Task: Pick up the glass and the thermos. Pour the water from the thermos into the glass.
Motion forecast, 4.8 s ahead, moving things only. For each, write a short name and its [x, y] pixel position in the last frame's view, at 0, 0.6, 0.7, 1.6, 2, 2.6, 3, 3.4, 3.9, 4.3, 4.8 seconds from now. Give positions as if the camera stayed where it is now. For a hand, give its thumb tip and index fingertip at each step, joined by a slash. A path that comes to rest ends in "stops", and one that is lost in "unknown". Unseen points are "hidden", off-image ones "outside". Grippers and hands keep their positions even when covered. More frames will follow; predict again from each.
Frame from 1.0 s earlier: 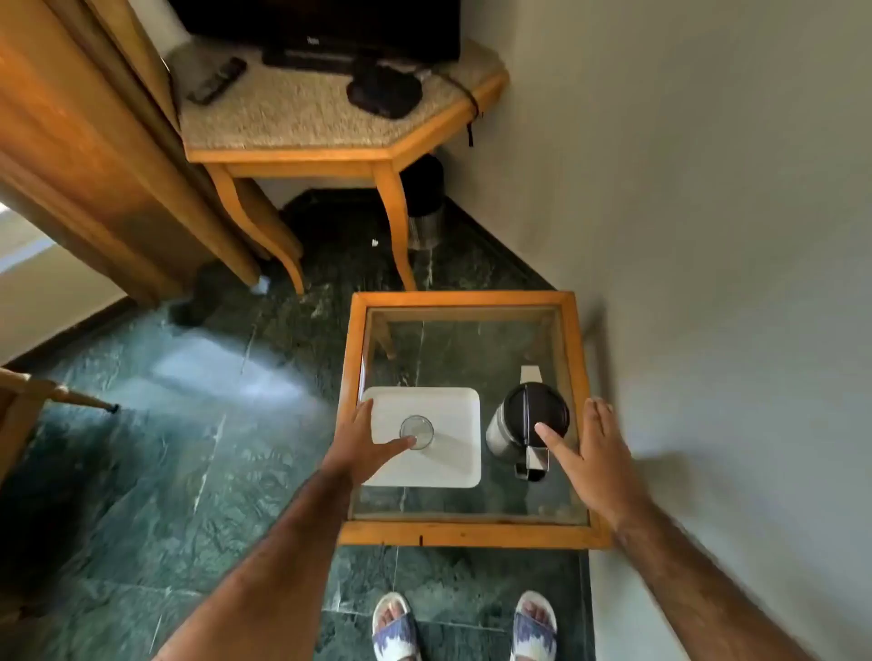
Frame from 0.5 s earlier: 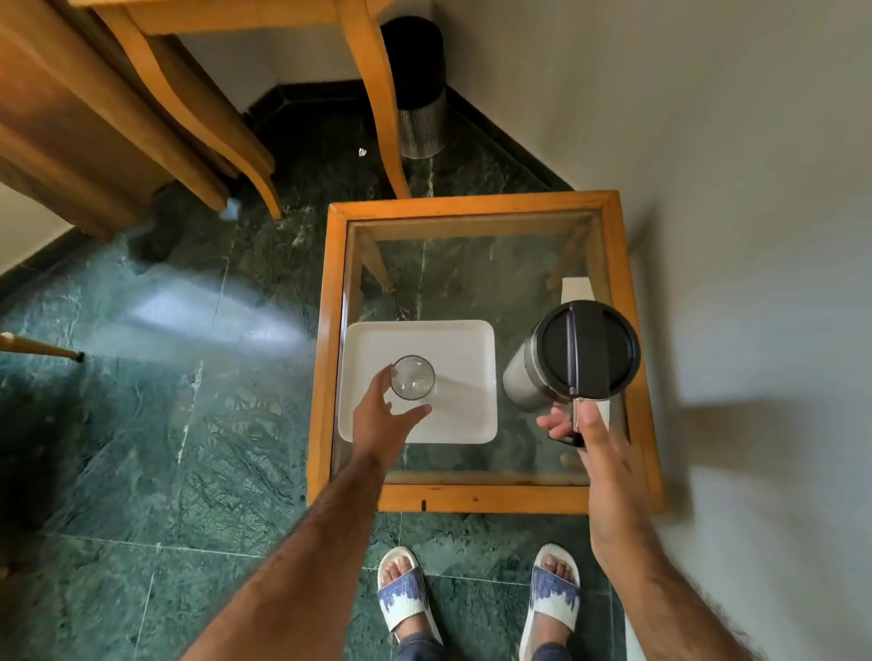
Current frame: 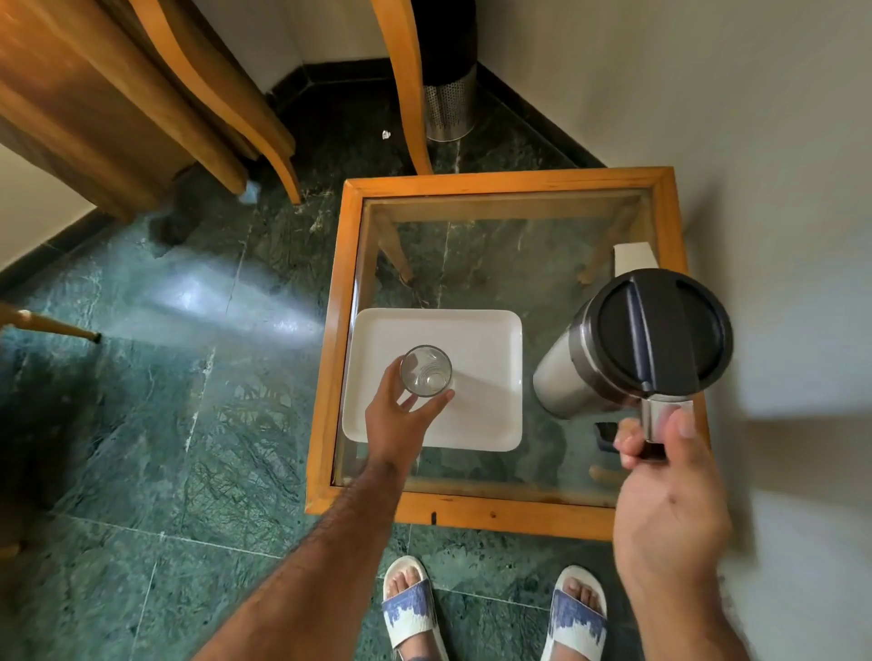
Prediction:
clear drinking glass: [425, 372] [399, 329] [379, 297] hidden hidden hidden hidden hidden hidden hidden hidden
steel thermos with black lid: [629, 349] [719, 342] [807, 310] hidden hidden hidden hidden hidden hidden hidden hidden
left hand: [455, 395]/[416, 360] [440, 366]/[404, 313] [433, 344]/[386, 280] unknown
right hand: [675, 415]/[634, 429] outside outside unknown

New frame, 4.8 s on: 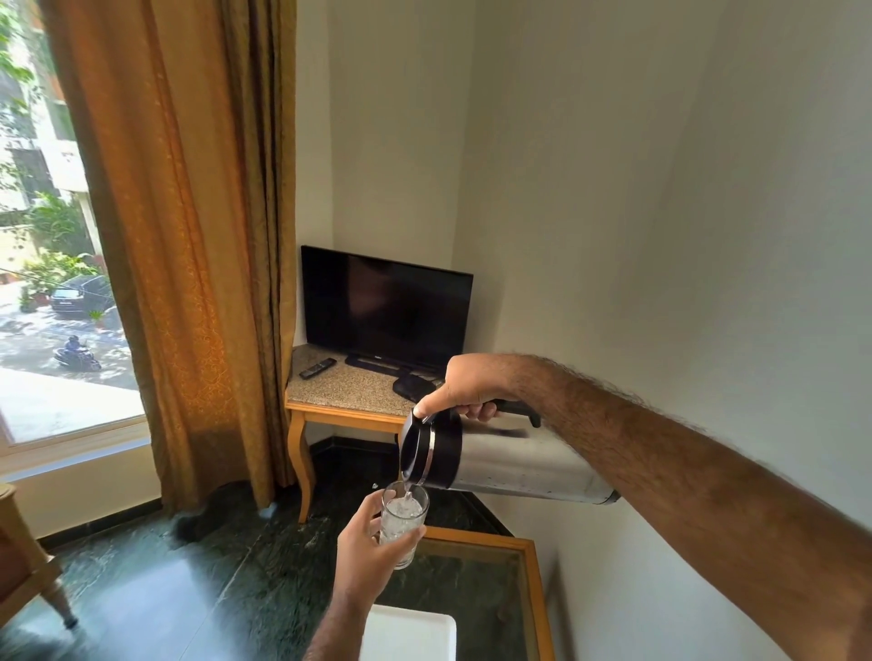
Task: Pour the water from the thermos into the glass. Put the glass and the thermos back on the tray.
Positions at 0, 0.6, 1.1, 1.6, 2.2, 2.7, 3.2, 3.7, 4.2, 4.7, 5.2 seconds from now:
clear drinking glass: [402, 522] [404, 521] [400, 524] [400, 524] [405, 509] [406, 515] [413, 552] [408, 611] [404, 643] [403, 650] [402, 650]
steel thermos with black lid: [504, 457] [506, 461] [503, 465] [505, 474] [501, 486] [489, 506] [508, 523] [506, 577] [513, 611] [500, 621] [499, 627]
left hand: [428, 533]/[403, 492] [428, 531]/[401, 495] [427, 532]/[399, 490] [427, 534]/[400, 490] [432, 519]/[404, 482] [429, 532]/[403, 499] [431, 573]/[408, 541] [422, 633]/[407, 603] outside/[402, 633] outside/[399, 640] outside/[397, 642]
right hand: [413, 411]/[452, 414] [414, 411]/[456, 417] [412, 416]/[454, 419] [417, 420]/[460, 424] [452, 410]/[493, 429] [528, 459]/[518, 480] [546, 524]/[535, 526] [516, 609]/[529, 579] [539, 640]/[527, 641] [527, 649]/[516, 656] outside

